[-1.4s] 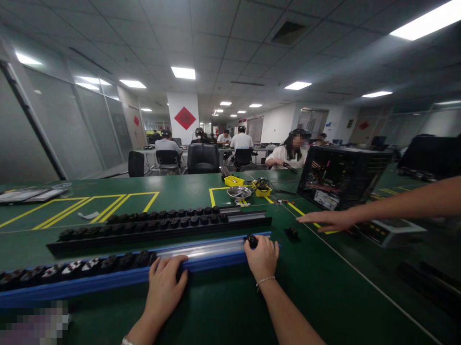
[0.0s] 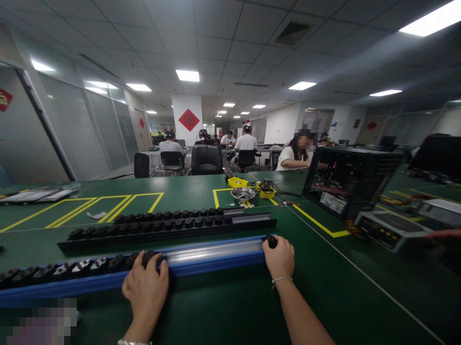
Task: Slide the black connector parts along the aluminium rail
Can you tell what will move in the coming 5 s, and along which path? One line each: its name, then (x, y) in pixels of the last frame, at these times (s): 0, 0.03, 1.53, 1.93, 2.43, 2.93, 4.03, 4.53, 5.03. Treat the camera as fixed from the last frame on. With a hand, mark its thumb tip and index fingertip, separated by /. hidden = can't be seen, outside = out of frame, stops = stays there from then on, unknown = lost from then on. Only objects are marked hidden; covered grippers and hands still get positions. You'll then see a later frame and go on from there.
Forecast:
black connector part: (272, 241) (271, 241) (277, 240) (284, 239) (300, 240) (317, 250) (321, 254) stops
right hand: (267, 240)/(272, 238) (268, 240)/(272, 238) (273, 240)/(277, 239) (280, 239)/(285, 238) (294, 239)/(300, 239) (315, 249)/(324, 250) (242, 254)/(249, 258) stops

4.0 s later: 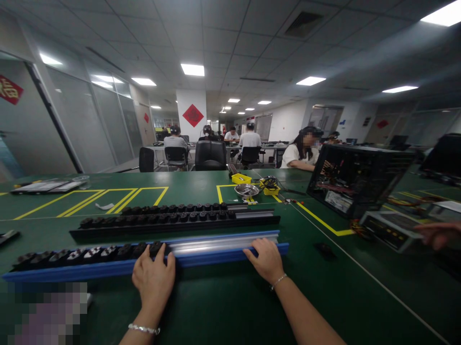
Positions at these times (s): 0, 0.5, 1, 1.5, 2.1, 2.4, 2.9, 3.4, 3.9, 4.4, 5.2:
black connector part: (165, 250) (165, 250) (166, 249) (167, 248) (169, 248) (171, 248) (180, 246) (186, 245) (192, 245) (196, 244) (199, 245)
left hand: (169, 253)/(163, 246) (169, 253)/(165, 246) (170, 253)/(167, 245) (173, 253)/(171, 245) (178, 253)/(175, 245) (179, 254)/(176, 245) (186, 255)/(185, 245) (191, 259)/(192, 245) (194, 261)/(196, 247) (195, 261)/(199, 247) (195, 263)/(193, 246)

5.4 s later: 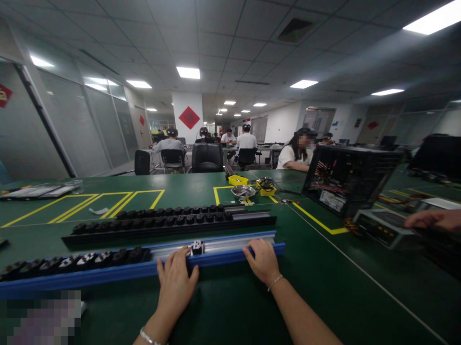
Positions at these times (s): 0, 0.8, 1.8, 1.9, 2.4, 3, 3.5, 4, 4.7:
black connector part: (197, 247) (207, 247) (216, 244) (217, 245) (224, 243) (231, 246) (234, 253) (239, 259) (244, 261)
blue-edged aluminium rail: (170, 260) (170, 260) (170, 260) (170, 260) (170, 260) (168, 265) (167, 275) (169, 279) (170, 283)
left hand: (191, 266)/(189, 249) (197, 269)/(201, 252) (198, 277)/(210, 254) (198, 277)/(210, 254) (200, 277)/(209, 254) (194, 263)/(195, 261) (196, 271)/(196, 272) (200, 277)/(198, 278) (202, 280)/(200, 281)
right hand: (245, 248)/(249, 252) (246, 244)/(248, 251) (214, 247)/(218, 242) (215, 246)/(218, 244) (223, 245)/(225, 243) (230, 248)/(231, 247) (232, 255)/(234, 252) (238, 261)/(240, 258) (242, 263)/(243, 262)

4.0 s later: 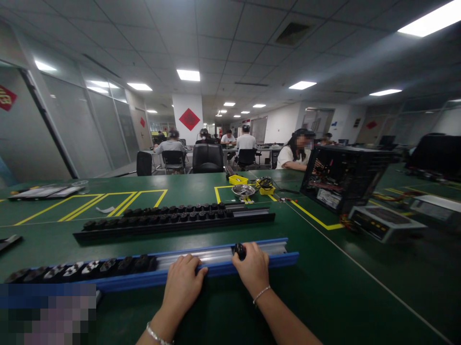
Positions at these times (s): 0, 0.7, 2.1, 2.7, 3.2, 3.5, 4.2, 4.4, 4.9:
black connector part: (240, 251) (244, 253) (245, 239) (254, 236) (262, 233) (267, 233) (277, 231) (280, 232) (282, 232)
blue-edged aluminium rail: (176, 269) (176, 272) (178, 258) (180, 251) stops
left hand: (204, 267)/(202, 269) (206, 270)/(204, 271) (195, 259)/(199, 253) (190, 256)/(196, 249) (184, 256)/(191, 247) (185, 257)/(190, 247) (168, 251)/(162, 245) stops
right hand: (239, 253)/(240, 251) (242, 255)/(244, 254) (245, 241)/(246, 238) (254, 237)/(256, 235) (260, 234)/(264, 233) (265, 233)/(269, 231) (274, 232)/(279, 229) (276, 232)/(281, 230) (279, 231)/(283, 230)

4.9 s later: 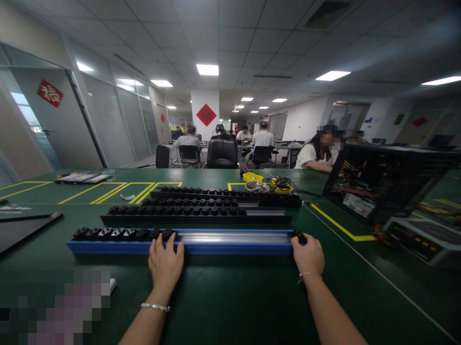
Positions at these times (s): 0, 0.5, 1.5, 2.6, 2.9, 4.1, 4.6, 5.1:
black connector part: (301, 238) (307, 238) (340, 242) (358, 259) stops
black connector part: (169, 236) (169, 236) (170, 237) (187, 236) (190, 236) (207, 235) (209, 234) (212, 235)
left hand: (180, 243)/(173, 235) (179, 242)/(172, 234) (179, 242)/(174, 234) (191, 243)/(191, 235) (194, 244)/(195, 235) (206, 252)/(210, 238) (204, 254)/(205, 237) (202, 256)/(207, 237)
right hand: (296, 236)/(300, 235) (305, 236)/(308, 236) (332, 240)/(338, 236) (262, 245)/(260, 242) (263, 245)/(260, 241) (250, 238)/(250, 245) (212, 240)/(215, 233) (211, 236)/(216, 235)

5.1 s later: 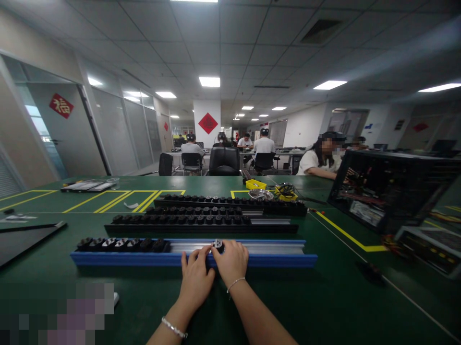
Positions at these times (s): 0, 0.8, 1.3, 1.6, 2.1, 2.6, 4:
black connector part: (218, 246) (234, 246) (244, 246) (250, 247) (258, 246) (266, 245) (292, 245)
left hand: (207, 268)/(212, 248) (208, 270)/(215, 252) (208, 269)/(214, 252) (207, 269)/(214, 252) (206, 267)/(213, 251) (204, 265)/(211, 251) (202, 260)/(207, 249)
right hand: (216, 246)/(220, 245) (233, 246)/(235, 247) (243, 247)/(245, 247) (249, 247)/(251, 247) (256, 247)/(258, 247) (264, 246)/(267, 246) (289, 247)/(293, 244)

